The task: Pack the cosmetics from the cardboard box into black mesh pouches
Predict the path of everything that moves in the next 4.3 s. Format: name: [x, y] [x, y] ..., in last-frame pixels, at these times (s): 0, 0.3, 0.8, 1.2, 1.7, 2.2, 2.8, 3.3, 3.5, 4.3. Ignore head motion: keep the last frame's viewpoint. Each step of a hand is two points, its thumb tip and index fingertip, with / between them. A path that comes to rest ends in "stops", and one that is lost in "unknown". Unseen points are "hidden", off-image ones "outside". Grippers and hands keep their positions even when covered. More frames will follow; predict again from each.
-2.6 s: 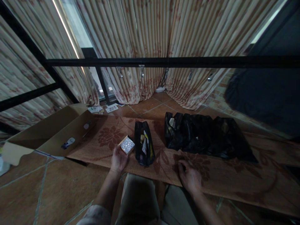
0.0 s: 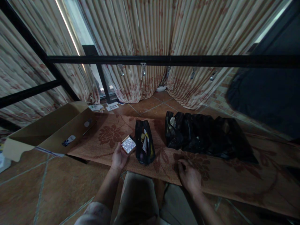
left hand: [121, 143]/[126, 139] [121, 142]/[126, 139] [121, 142]/[125, 139] [121, 142]/[126, 140] [121, 142]/[127, 139] [127, 147]/[123, 148] [128, 147]/[126, 143] stops

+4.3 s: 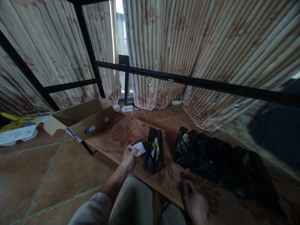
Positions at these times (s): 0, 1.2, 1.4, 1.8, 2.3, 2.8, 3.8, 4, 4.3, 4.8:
left hand: [139, 149]/[136, 146] [139, 147]/[138, 146] [138, 146]/[138, 146] [138, 146]/[138, 146] [138, 147]/[137, 145] [138, 148]/[137, 144] [142, 153]/[139, 146] [142, 154]/[140, 147] [142, 155]/[140, 147] [143, 157]/[141, 147]

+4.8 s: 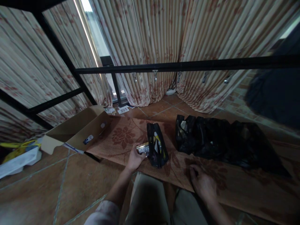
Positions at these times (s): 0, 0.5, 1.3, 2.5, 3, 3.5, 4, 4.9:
glittery silver compact case: [143, 149] [144, 150] [144, 150] [136, 137] [157, 145] [160, 150] hidden hidden
left hand: [145, 154]/[141, 145] [147, 156]/[142, 147] [147, 157]/[142, 147] [138, 143]/[135, 136] [156, 142]/[162, 146] [162, 151]/[164, 156] [159, 149]/[168, 149] [150, 147]/[151, 141]
right hand: [192, 169]/[191, 167] [192, 168]/[191, 167] [193, 169]/[191, 167] [193, 168]/[190, 166] [194, 168]/[190, 166] [193, 168]/[190, 167] [193, 168]/[190, 166] [165, 170]/[169, 159]

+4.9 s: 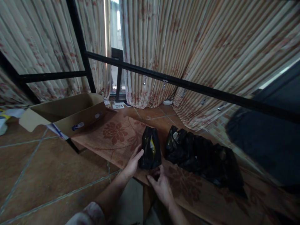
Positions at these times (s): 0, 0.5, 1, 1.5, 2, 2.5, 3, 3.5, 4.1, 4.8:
black mesh pouch with yellow item: [150, 149] [149, 149] [148, 148] [149, 148] [149, 148] [149, 147] [150, 147] [150, 148] [152, 145] [155, 142]
left hand: [142, 149]/[144, 143] [144, 142]/[147, 138] [138, 142]/[144, 142] [139, 166]/[141, 152] [141, 166]/[142, 155] [141, 163]/[142, 161] [143, 162]/[142, 158] [145, 167]/[141, 150] [148, 163]/[147, 150] [147, 157]/[147, 150]
right hand: [151, 175]/[156, 165] [145, 168]/[147, 167] [145, 166]/[149, 161] [149, 171]/[148, 172] [143, 169]/[142, 171] [146, 164]/[145, 173] [151, 158]/[149, 164] [160, 164]/[157, 164] [152, 166]/[152, 156] [154, 162]/[154, 154]

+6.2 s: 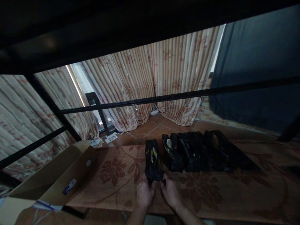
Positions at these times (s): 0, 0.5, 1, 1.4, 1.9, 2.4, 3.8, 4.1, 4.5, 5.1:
left hand: [153, 182]/[149, 174] [153, 179]/[149, 179] [151, 181]/[150, 182] [152, 181]/[150, 181] [150, 181]/[150, 184] [150, 184]/[150, 182] stops
right hand: [164, 182]/[160, 180] [161, 180]/[161, 177] [161, 179]/[162, 174] [163, 180]/[162, 179] stops

